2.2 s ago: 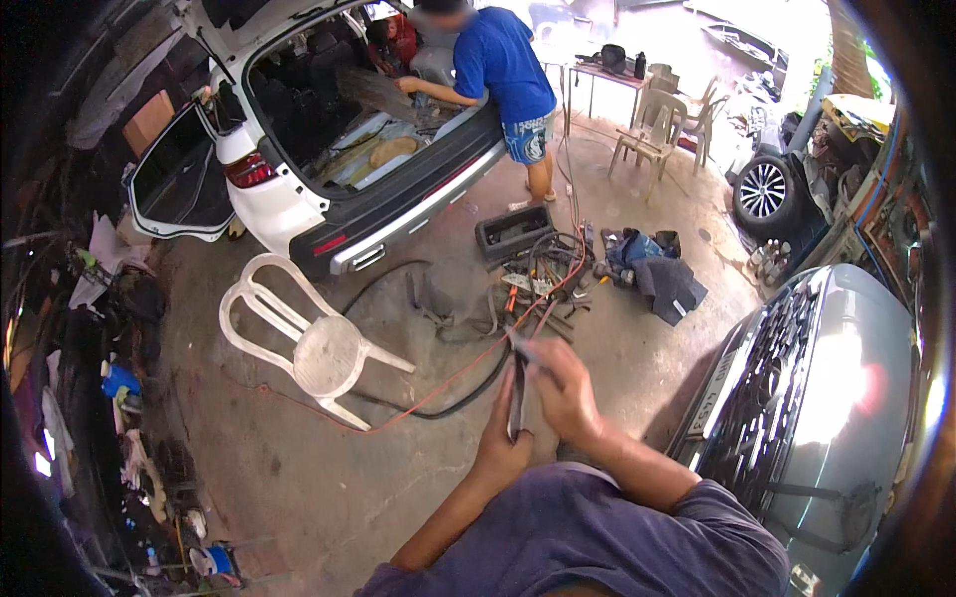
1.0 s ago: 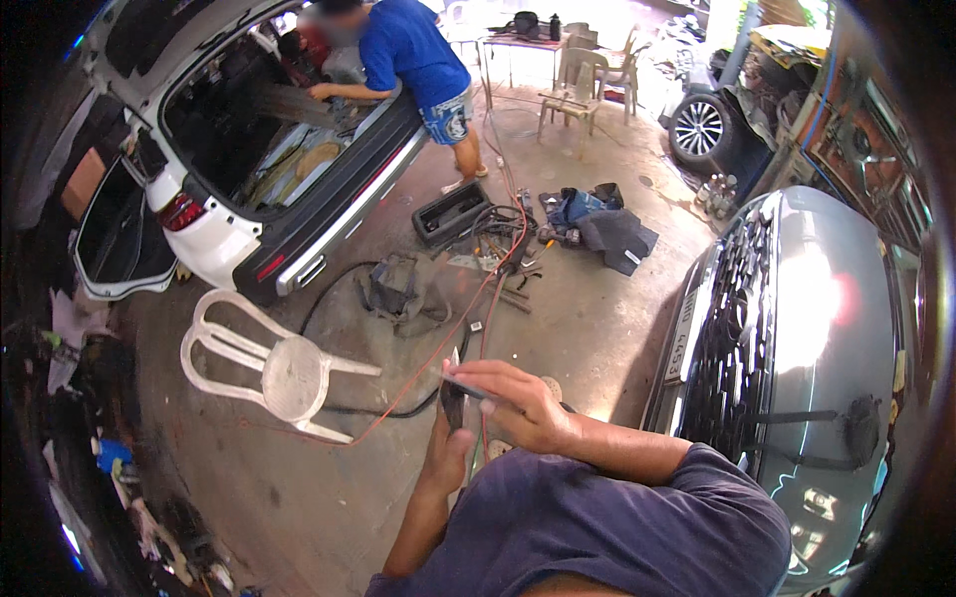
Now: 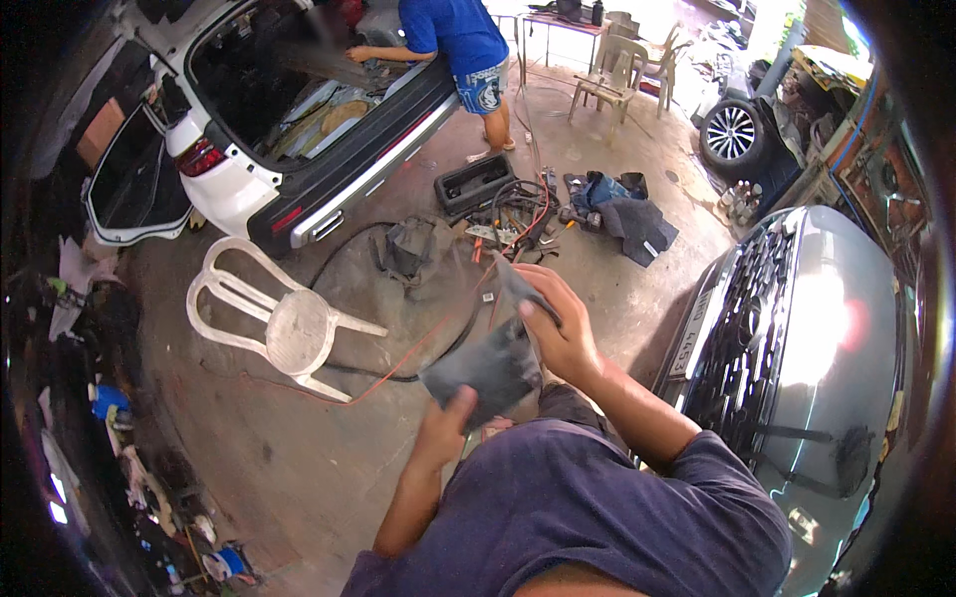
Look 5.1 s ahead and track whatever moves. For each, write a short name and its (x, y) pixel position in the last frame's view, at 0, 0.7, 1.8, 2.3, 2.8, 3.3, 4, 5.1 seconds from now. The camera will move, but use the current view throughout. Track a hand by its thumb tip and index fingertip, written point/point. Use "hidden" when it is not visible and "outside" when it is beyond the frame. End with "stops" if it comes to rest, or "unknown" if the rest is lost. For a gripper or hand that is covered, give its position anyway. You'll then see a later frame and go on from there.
flat metal putty scraper: (481, 373) (460, 362) (448, 352) (451, 375) (384, 372) (475, 325) (464, 323) (491, 357)
flat metal putty scraper: (523, 291) (548, 296) (535, 350) (495, 335) (559, 313) (528, 302) (461, 425) (503, 315)
left hand: (468, 388)/(470, 365) (456, 386)/(462, 374) (430, 377)/(444, 339) (431, 402)/(447, 377) (381, 392)/(348, 374) (488, 359)/(492, 340) (465, 328)/(441, 292) (507, 378)/(478, 325)
right hand: (523, 311)/(518, 275) (564, 272)/(566, 260) (556, 358)/(549, 336) (523, 354)/(511, 341) (576, 300)/(573, 301) (515, 354)/(498, 363) (483, 433)/(447, 403) (501, 346)/(488, 311)

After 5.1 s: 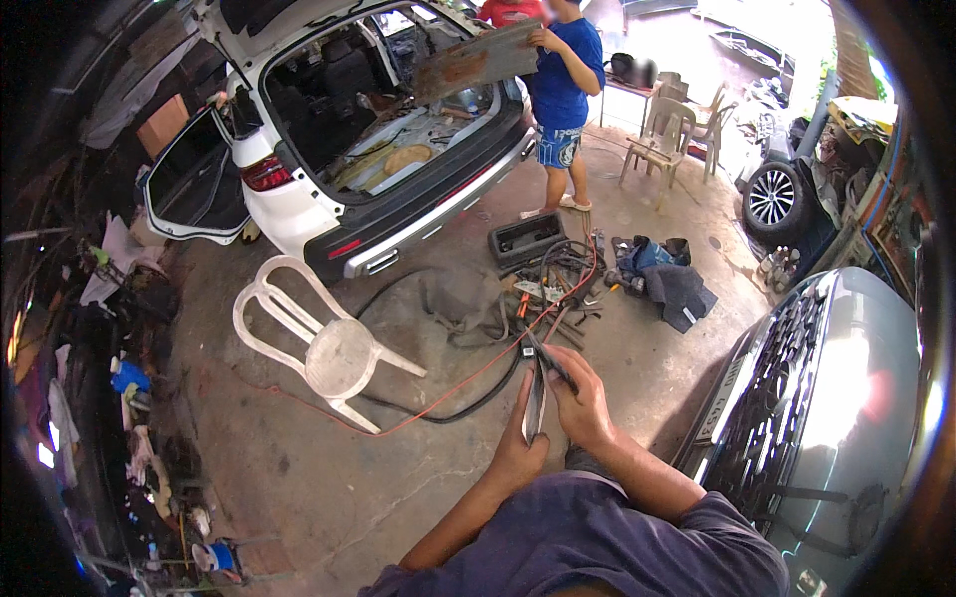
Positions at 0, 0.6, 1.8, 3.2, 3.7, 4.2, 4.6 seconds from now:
flat metal putty scraper: (533, 400) (547, 428) (516, 384) (510, 368) (503, 409) (493, 381) (535, 381)
flat metal putty scraper: (550, 363) (564, 347) (505, 409) (500, 402) (567, 341) (544, 430) (581, 386)
left hand: (545, 421)/(525, 371) (549, 449)/(544, 390) (529, 416)/(513, 373) (523, 418)/(519, 393) (501, 422)/(507, 410) (501, 404)/(498, 392) (507, 416)/(519, 408)
right hand: (545, 390)/(537, 357) (561, 361)/(558, 337) (528, 437)/(507, 405) (515, 413)/(505, 374) (573, 317)/(580, 295) (541, 406)/(546, 377) (586, 355)/(575, 356)

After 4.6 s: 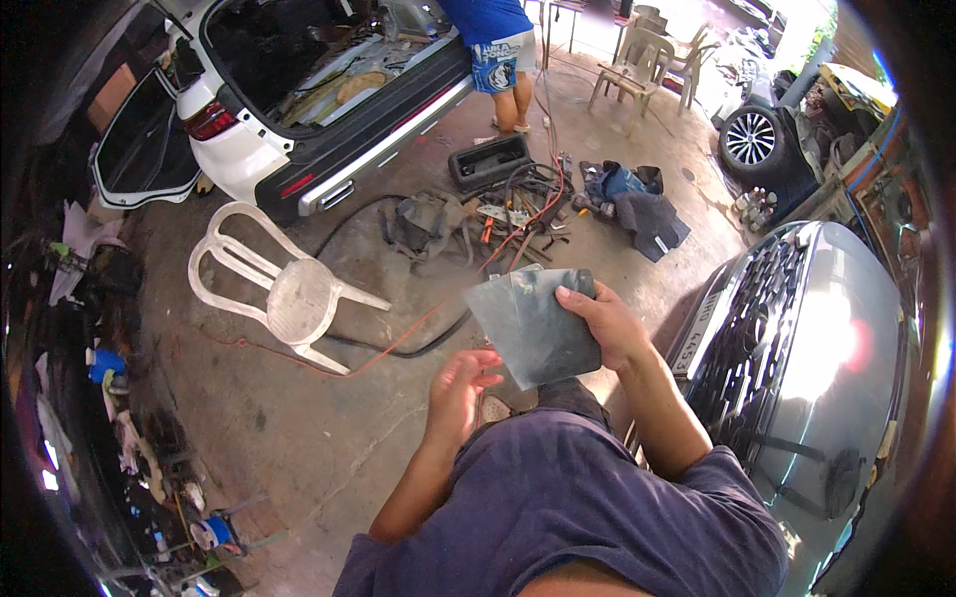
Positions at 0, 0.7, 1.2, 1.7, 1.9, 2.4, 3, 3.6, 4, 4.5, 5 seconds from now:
flat metal putty scraper: (502, 318) (512, 308) (536, 308) (465, 398) (456, 404) (565, 299) (639, 320) (620, 435) (677, 450) (694, 467) (676, 472)
flat metal putty scraper: (556, 324) (564, 319) (589, 319) (510, 389) (501, 399) (601, 329) (632, 365) (710, 478) hidden hidden hidden
left hand: (472, 359)/(486, 348) (497, 337)/(501, 335) (486, 350)/(474, 314) (448, 277)/(478, 260) (464, 296)/(474, 270) (514, 396)/(528, 386) (579, 364)/(582, 358) (589, 467)/(592, 441) (644, 485)/(650, 455) (664, 503)/(665, 469) (661, 502)/(655, 467)
right hand: (560, 289)/(548, 289) (571, 288)/(562, 283) (604, 280)/(588, 278) (506, 356)/(484, 356) (496, 374)/(472, 362) (629, 302)/(607, 297) (654, 363)/(652, 345) (717, 484)/(714, 465) (662, 531)/(671, 516) (683, 528)/(695, 508) (654, 559)/(666, 542)

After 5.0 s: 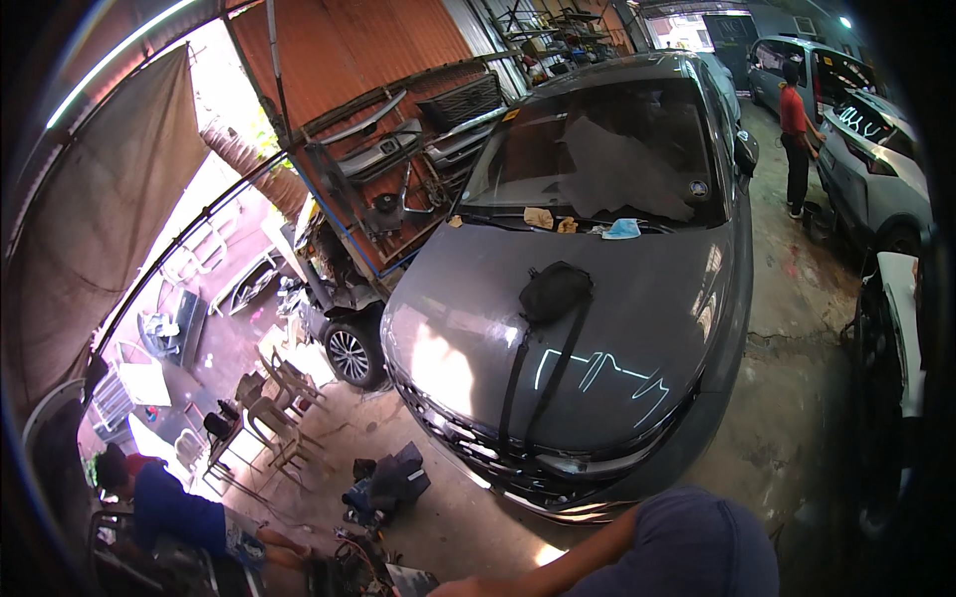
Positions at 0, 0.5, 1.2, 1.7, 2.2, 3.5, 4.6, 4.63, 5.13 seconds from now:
flat metal putty scraper: (411, 582) (416, 585) (423, 588) outside (421, 585) outside outside outside (449, 587)
flat metal putty scraper: hidden (421, 590) (423, 582) (424, 576) outside (446, 539) (498, 588) (500, 588) (477, 568)
left hand: (429, 596)/(413, 593) outside/(399, 594) (426, 594)/(404, 587) (432, 596)/(406, 588) outside/(410, 588) outside outside outside outside
right hand: outside (434, 590)/(413, 578) outside (444, 596)/(413, 588) outside (422, 516)/(426, 507) (476, 582)/(484, 579) (478, 583)/(485, 580) (460, 561)/(467, 561)

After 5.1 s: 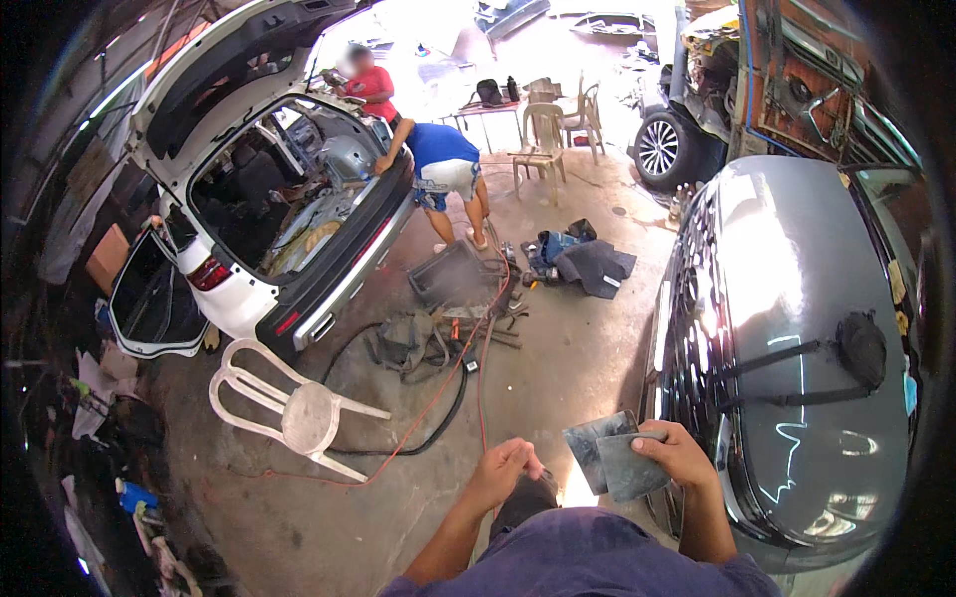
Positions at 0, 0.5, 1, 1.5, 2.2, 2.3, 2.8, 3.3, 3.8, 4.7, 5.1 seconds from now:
flat metal putty scraper: (595, 448) (555, 304) (498, 237) (464, 217) (500, 163) (500, 159) (506, 133) (469, 146) (473, 159) (466, 142) (472, 156)
flat metal putty scraper: (633, 464) (584, 319) (518, 247) (487, 215) (518, 160) (518, 156) (518, 144) (476, 168) (487, 140) stops
left hand: (528, 448)/(536, 466) (517, 350)/(523, 346) (476, 262)/(474, 241) (471, 246)/(471, 251) (461, 222)/(466, 228) (465, 257)/(465, 267) (498, 320)/(485, 324) (481, 176)/(478, 181) (483, 167)/(465, 153) (484, 148)/(457, 138) (482, 160)/(466, 158)
right hand: (636, 445)/(633, 446) (587, 300)/(588, 306) (521, 234)/(522, 236) (487, 207)/(485, 209) (516, 155)/(514, 158) (516, 151)/(514, 153) (524, 132)/(519, 136) (488, 149)/(482, 151) (502, 144)/(493, 137) (483, 148)/(473, 135) (485, 150)/(476, 135)

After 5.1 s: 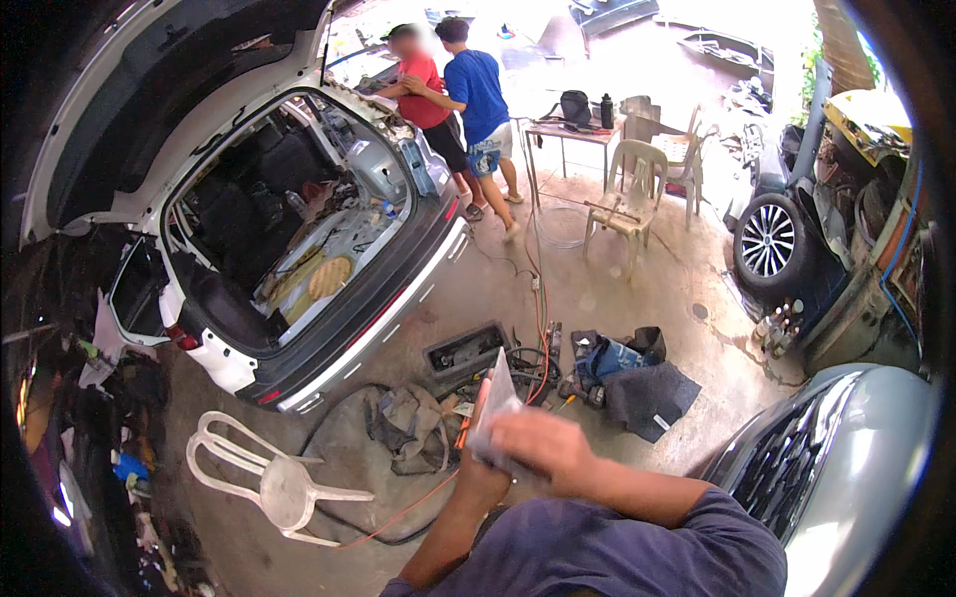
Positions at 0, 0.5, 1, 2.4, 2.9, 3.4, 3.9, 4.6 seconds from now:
flat metal putty scraper: (496, 400) (489, 415) (522, 452) (482, 426) (472, 435) (469, 427) (466, 425) (496, 437)
flat metal putty scraper: (505, 442) (506, 464) (543, 376) (487, 424) (490, 422) (474, 438) (476, 484) (498, 408)
left hand: (508, 436)/(485, 392) (516, 448)/(484, 399) (519, 466)/(497, 431) (501, 438)/(482, 403) (500, 448)/(469, 408) (499, 454)/(476, 416) (497, 463)/(474, 417) (516, 458)/(492, 419)
right hand: (514, 457)/(500, 431) (511, 460)/(502, 436) (542, 395)/(534, 369) (502, 446)/(480, 423) (495, 445)/(478, 420) (495, 454)/(472, 433) (493, 479)/(470, 463) (511, 424)/(498, 397)

